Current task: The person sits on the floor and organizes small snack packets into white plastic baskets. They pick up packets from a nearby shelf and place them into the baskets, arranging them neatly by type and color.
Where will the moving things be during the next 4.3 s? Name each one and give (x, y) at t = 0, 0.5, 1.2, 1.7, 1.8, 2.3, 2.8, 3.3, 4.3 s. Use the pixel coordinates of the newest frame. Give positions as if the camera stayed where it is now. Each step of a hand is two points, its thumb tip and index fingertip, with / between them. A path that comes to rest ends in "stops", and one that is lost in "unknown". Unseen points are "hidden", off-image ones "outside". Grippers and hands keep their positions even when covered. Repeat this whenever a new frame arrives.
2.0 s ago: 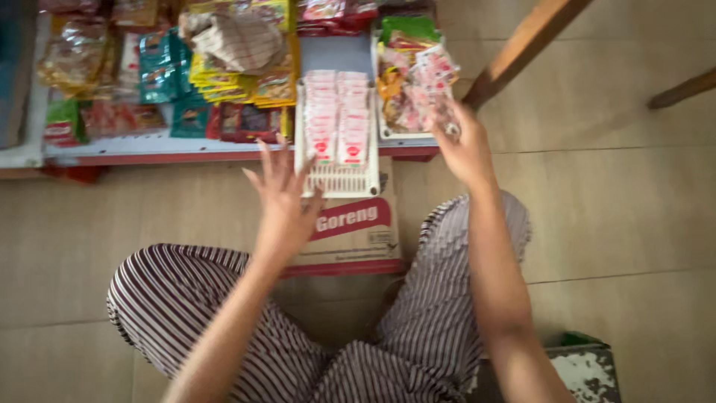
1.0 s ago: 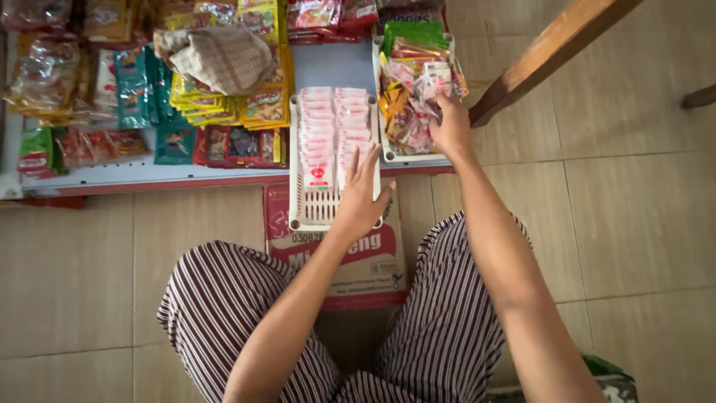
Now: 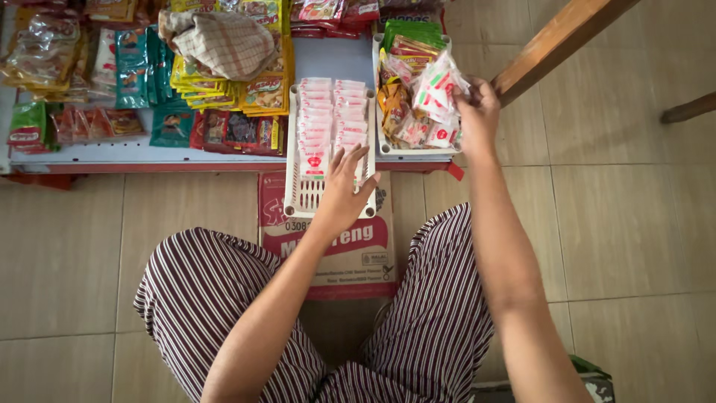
bunch of white and red seasoning sachets: (440, 90) (439, 95) (434, 94) (435, 105) (419, 121) (383, 168) (355, 170) (354, 170) (298, 183)
left hand: (376, 178)/(366, 148) (368, 177)/(359, 149) (371, 178)/(362, 151) (372, 175)/(362, 149) (369, 168)/(355, 141) (351, 152)/(362, 149) (360, 191)/(345, 163) (355, 184)/(344, 163) (299, 191)/(279, 178)
right hand: (454, 89)/(462, 78) (450, 96)/(457, 88) (445, 86)/(455, 71) (453, 89)/(460, 78) (435, 111)/(441, 90) (387, 148)/(388, 133) (376, 151)/(384, 139) (382, 149)/(381, 150) (389, 137)/(384, 142)

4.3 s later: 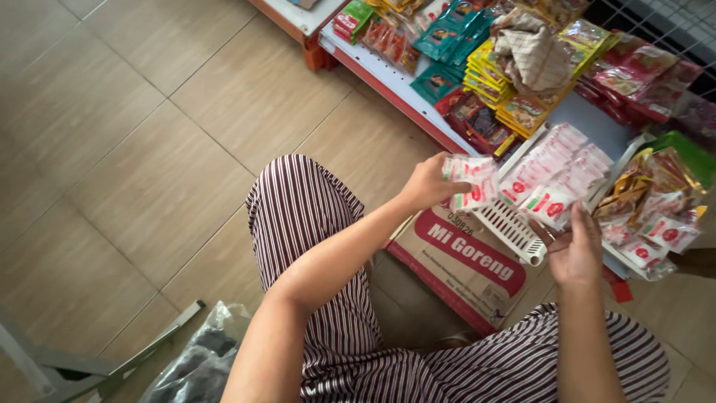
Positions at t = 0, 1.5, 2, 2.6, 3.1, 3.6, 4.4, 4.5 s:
bunch of white and red seasoning sachets: (471, 181) (496, 149) (508, 152) (506, 154) (502, 153) (524, 175) (520, 182) (517, 181)
white and red seasoning sachet: (548, 206) (545, 217) (530, 215) (530, 212) (531, 210) hidden hidden hidden
left hand: (470, 188)/(456, 166) (491, 156)/(487, 138) (504, 157)/(498, 142) (503, 159)/(495, 141) (500, 157)/(491, 139) (520, 188)/(504, 171) (510, 194)/(499, 182) (509, 194)/(497, 185)
right hand: (581, 206)/(570, 205) (549, 224)/(563, 215) (533, 223)/(554, 209) (518, 223)/(536, 208) (517, 224)/(538, 208) (545, 214)/(540, 202) (528, 211)/(534, 202) (526, 210)/(531, 205)

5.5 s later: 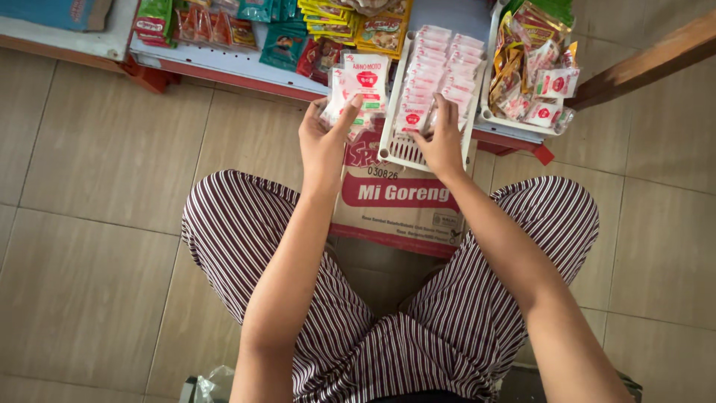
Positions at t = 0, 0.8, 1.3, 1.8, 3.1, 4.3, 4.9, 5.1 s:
bunch of white and red seasoning sachets: (358, 91) (360, 93) (364, 94) (417, 122) (435, 116) (432, 118) (445, 114) (450, 107)
left hand: (356, 103)/(347, 99) (358, 103)/(350, 99) (362, 104)/(353, 99) (411, 138)/(398, 124) outside outside (532, 300)/(590, 305) (448, 181)/(464, 156)
right hand: (409, 131)/(435, 94) (405, 129)/(417, 120) (410, 135)/(412, 130) (430, 132)/(424, 123) (451, 119)/(444, 109) (445, 122)/(441, 115) (460, 118)/(456, 107) (457, 118)/(453, 110)

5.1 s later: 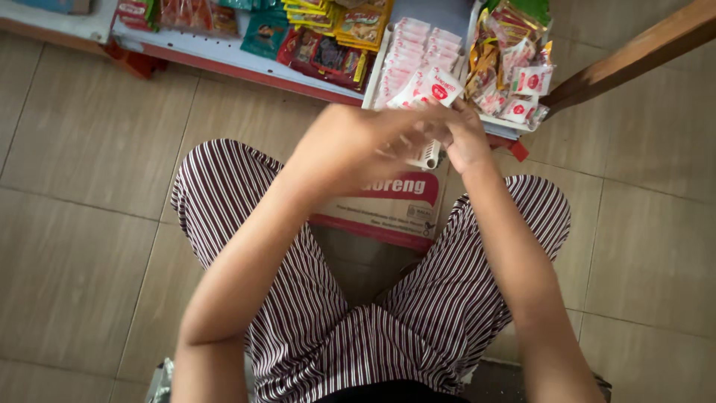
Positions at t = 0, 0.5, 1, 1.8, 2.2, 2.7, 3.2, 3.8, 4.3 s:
bunch of white and red seasoning sachets: (427, 93) (403, 106) (376, 94) (351, 79) (354, 78) (355, 80) (355, 79) (372, 90) (375, 108)
white and red seasoning sachet: hidden hidden (431, 90) (408, 110) (408, 113) (398, 113) (400, 110) (397, 111) hidden
left hand: (413, 150)/(427, 124) (372, 104)/(381, 105) (365, 101)/(364, 93) (342, 87)/(342, 83) (344, 88)/(344, 83) (346, 89)/(345, 84) (346, 89)/(345, 84) (362, 99)/(359, 91) (379, 113)/(377, 107)
right hand: (434, 103)/(431, 96) (418, 106)/(417, 97) (432, 100)/(429, 96) (414, 118)/(419, 113) (412, 119)/(419, 117) (398, 119)/(424, 100) (395, 124)/(427, 94) (418, 110)/(417, 110) (401, 135)/(401, 123)

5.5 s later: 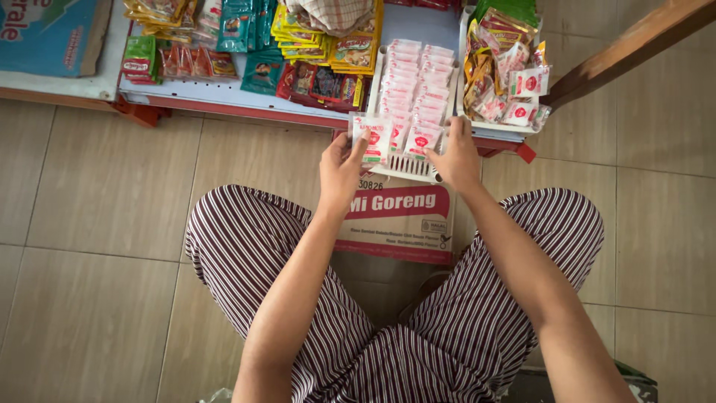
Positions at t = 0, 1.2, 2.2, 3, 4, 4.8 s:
bunch of white and red seasoning sachets: (370, 139) (372, 142) (391, 139) (384, 143) (390, 137) hidden
white and red seasoning sachet: (519, 113) (519, 113) (519, 113) (519, 113) (519, 113) (496, 99)
left hand: (365, 136)/(370, 137) (367, 136)/(371, 141) (374, 138)/(379, 132) (354, 134)/(366, 130) (378, 141)/(383, 141) (448, 132)/(446, 96)
right hand: (426, 151)/(446, 123) (418, 159)/(418, 144) (404, 160)/(403, 151) (391, 155)/(403, 148) (423, 133)/(429, 132) (509, 102)/(515, 97)

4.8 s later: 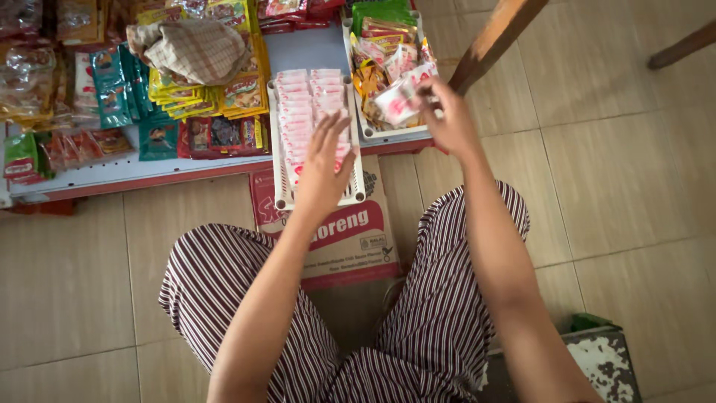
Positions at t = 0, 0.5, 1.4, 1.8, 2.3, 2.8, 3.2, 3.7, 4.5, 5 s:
white and red seasoning sachet: (397, 104) (353, 140) (317, 139) (318, 136) (312, 144) (294, 140) (293, 149) (284, 156) stops
white and red seasoning sachet: hidden hidden (396, 100) (348, 144) (333, 148) (319, 143) (316, 155) (305, 160) stops
white and red seasoning sachet: hidden hidden hidden hidden hidden (370, 107) (338, 151) (327, 163) (332, 171) (323, 180)
left hand: (359, 149)/(346, 115) (357, 156)/(348, 156) (319, 148)/(311, 140) (325, 154)/(329, 147) (321, 153)/(316, 148) (310, 150)/(305, 144) (309, 156)/(305, 145) (310, 166)/(294, 152) (301, 170)/(284, 160) (300, 170)/(280, 158)
right hand: (414, 102)/(418, 95) (400, 101)/(409, 84) (394, 109)/(404, 94) (350, 151)/(351, 142) (387, 109)/(395, 81) (391, 106)/(389, 97) (358, 152)/(363, 123) (354, 152)/(347, 150) (342, 167)/(344, 158) (327, 187)/(328, 164)

